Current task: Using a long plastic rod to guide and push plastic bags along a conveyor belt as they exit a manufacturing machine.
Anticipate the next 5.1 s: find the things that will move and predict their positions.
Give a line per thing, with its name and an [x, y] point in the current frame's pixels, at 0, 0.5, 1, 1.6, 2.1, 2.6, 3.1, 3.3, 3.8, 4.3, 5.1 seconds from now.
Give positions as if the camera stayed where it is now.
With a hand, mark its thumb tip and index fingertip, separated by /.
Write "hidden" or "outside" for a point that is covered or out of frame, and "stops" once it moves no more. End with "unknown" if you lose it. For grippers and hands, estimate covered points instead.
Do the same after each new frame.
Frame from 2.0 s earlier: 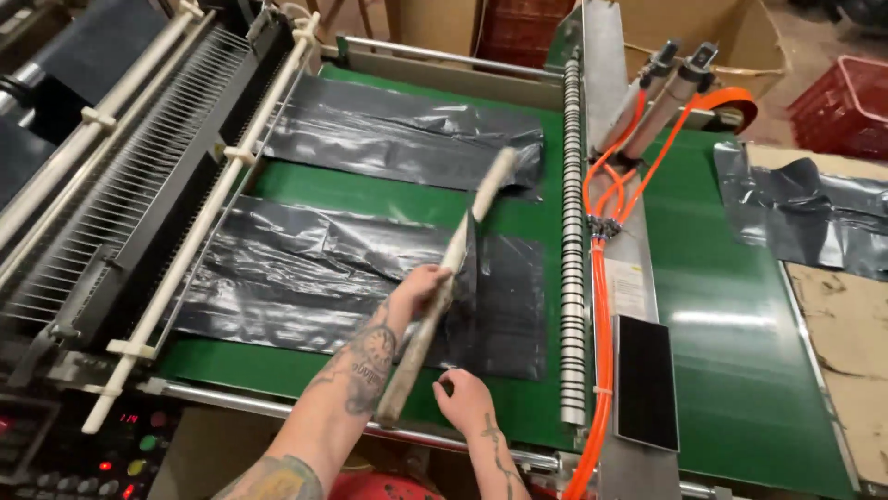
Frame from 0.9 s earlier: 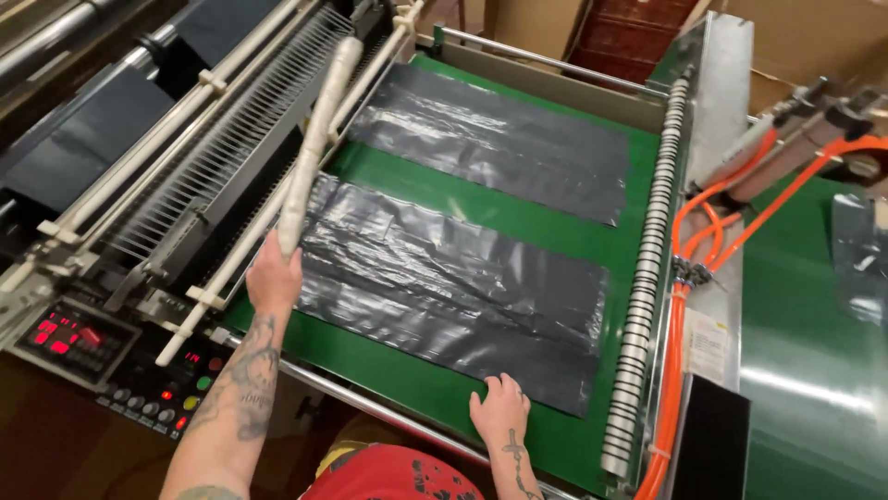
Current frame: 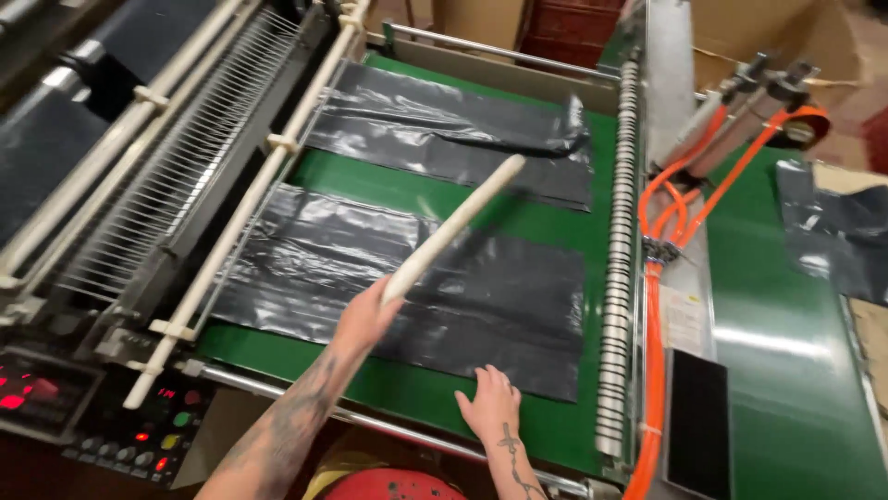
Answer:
long white plastic rod: [423, 260] [282, 257] [344, 202] [480, 284] [291, 254] [302, 202] [484, 254] [427, 263] [298, 249] [320, 188] [406, 280]
left hand: [398, 302]/[395, 280] [282, 316]/[259, 297] [350, 236]/[334, 233] [462, 306]/[461, 308] [283, 329]/[260, 305] [308, 239]/[285, 221] [485, 261]/[480, 253] [410, 287]/[406, 268] [283, 344]/[266, 317] [326, 225]/[309, 212] [362, 336]/[362, 302]
right hand: [459, 393]/[479, 371] [468, 390]/[478, 377] [470, 389]/[474, 382] [460, 382]/[473, 370] [459, 388]/[478, 370] [459, 387]/[473, 372] [460, 379]/[469, 386] [449, 392]/[469, 376] [464, 392]/[475, 374] [454, 386]/[462, 370] [451, 388]/[466, 367]

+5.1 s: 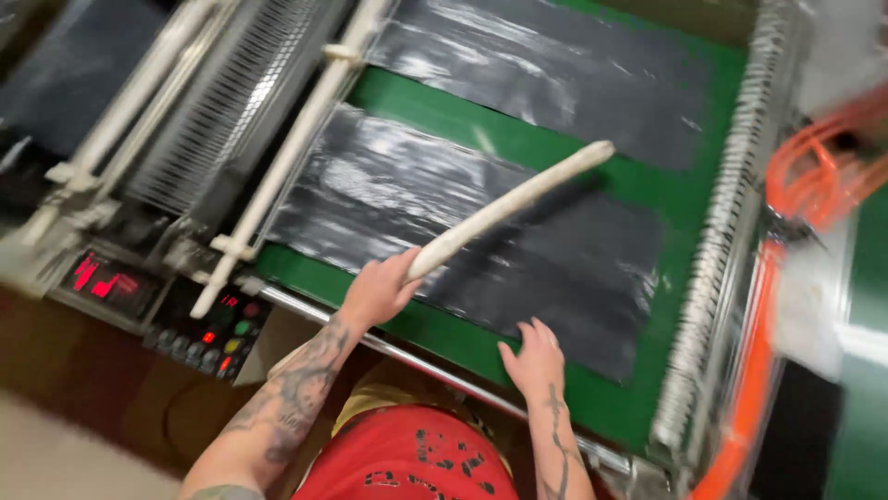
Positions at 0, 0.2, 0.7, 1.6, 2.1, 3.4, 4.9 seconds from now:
long white plastic rod: [472, 229] [371, 186] [318, 139] [468, 195] [318, 174] [436, 199] [486, 206]
left hand: [419, 283]/[421, 247] [352, 272]/[332, 244] [323, 210]/[293, 185] [457, 212]/[455, 211] [317, 256]/[295, 233] [387, 260]/[384, 227] [453, 238]/[454, 215]
right hand: [503, 345]/[521, 326] [513, 346]/[528, 327] [508, 347]/[520, 328] [500, 341]/[516, 323] [507, 338]/[519, 323] [504, 337]/[519, 323] [508, 333]/[518, 347]

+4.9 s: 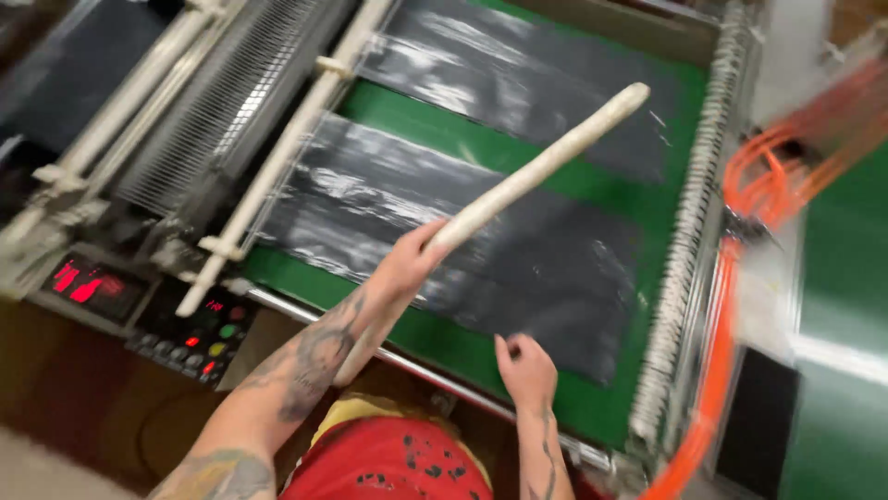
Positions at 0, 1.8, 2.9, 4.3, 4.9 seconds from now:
long white plastic rod: [479, 214] [342, 263] [297, 169] [376, 221] [371, 222]
left hand: [447, 243]/[448, 222] [320, 324]/[312, 288] [306, 207]/[289, 182] [330, 288]/[322, 256] [338, 294]/[327, 265]

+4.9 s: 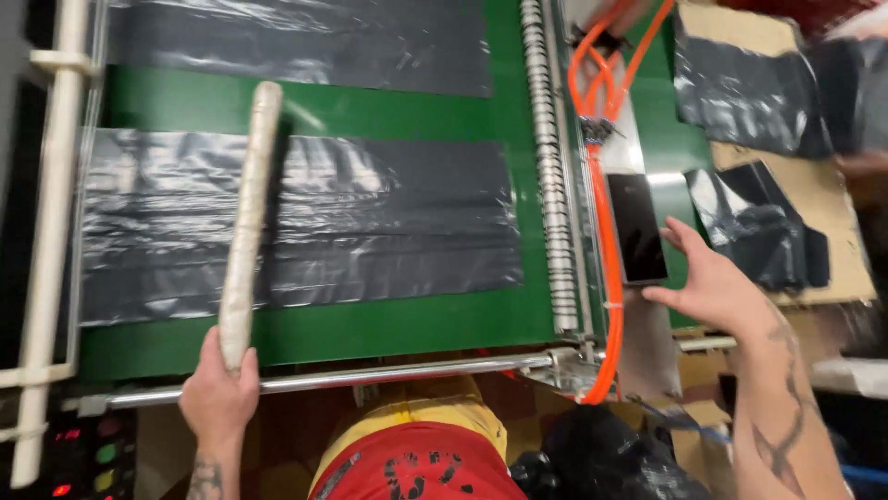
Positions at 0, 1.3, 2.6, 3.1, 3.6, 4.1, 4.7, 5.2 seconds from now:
long white plastic rod: [244, 257] [316, 197] [454, 128] [320, 207] [92, 186] [346, 131] [304, 173] [156, 247]
left hand: [249, 353]/[216, 328] [312, 273]/[288, 238] [454, 140]/[452, 132] [314, 288]/[294, 254] [162, 285]/[102, 263] [360, 143]/[340, 126] [299, 260]/[276, 228] [196, 333]/[146, 320]
right hand: [642, 287]/[663, 216] [433, 306]/[434, 276] [460, 308]/[459, 304] [437, 336]/[441, 310] [437, 330]/[432, 302] [446, 331]/[461, 324] [458, 331]/[467, 323] [444, 332]/[443, 313]

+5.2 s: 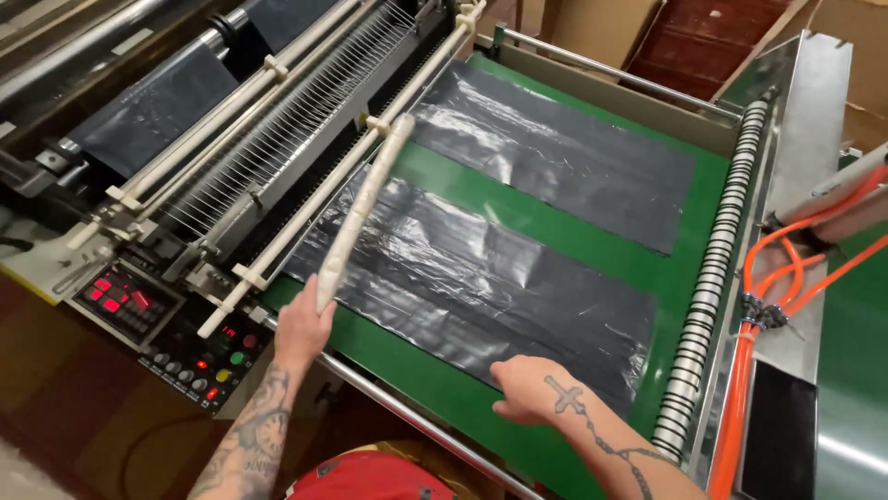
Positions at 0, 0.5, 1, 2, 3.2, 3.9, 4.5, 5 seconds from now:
long white plastic rod: [351, 233] [470, 202] [534, 265] [397, 175] [347, 234] [509, 232] [467, 231] [341, 211]
left hand: [335, 299]/[317, 274] [480, 211]/[470, 202] [537, 269]/[544, 264] [392, 222]/[382, 202] [331, 311]/[313, 285] [514, 236]/[510, 216] [441, 271]/[441, 244] [323, 294]/[304, 265]
right hand: [498, 406]/[507, 391] [499, 406]/[507, 404] [507, 435]/[527, 429] [461, 401]/[470, 371] [487, 413]/[501, 396] [466, 373]/[477, 342] [457, 385]/[478, 378] [476, 402]/[495, 386]

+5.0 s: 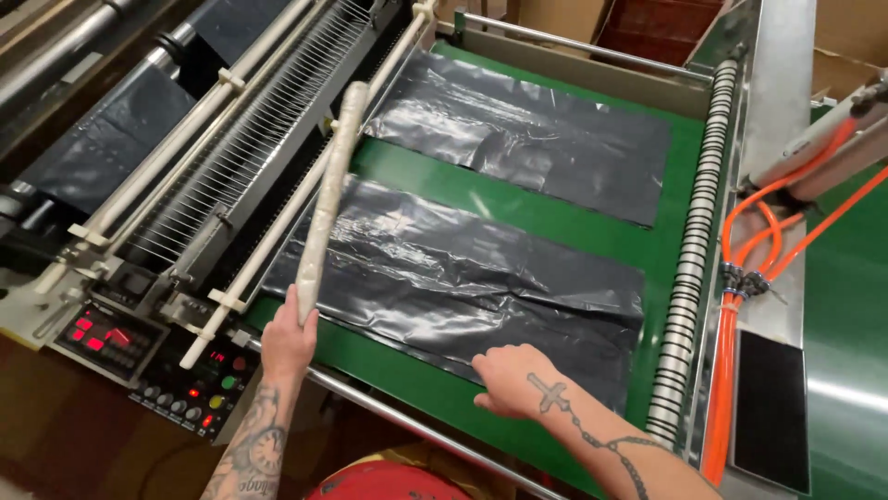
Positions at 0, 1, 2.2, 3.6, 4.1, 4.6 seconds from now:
long white plastic rod: [322, 225] [539, 251] [475, 217] [302, 191] [545, 244] [405, 244]
left hand: [314, 311]/[291, 284] [541, 248]/[550, 247] [483, 232]/[467, 213] [312, 258]/[289, 231] [553, 249]/[541, 226] [361, 308]/[354, 272]
right hand: [475, 401]/[492, 382] [501, 439]/[515, 431] [474, 393]/[479, 375] [460, 411]/[452, 355] [485, 410]/[498, 392] [484, 395]/[495, 376]

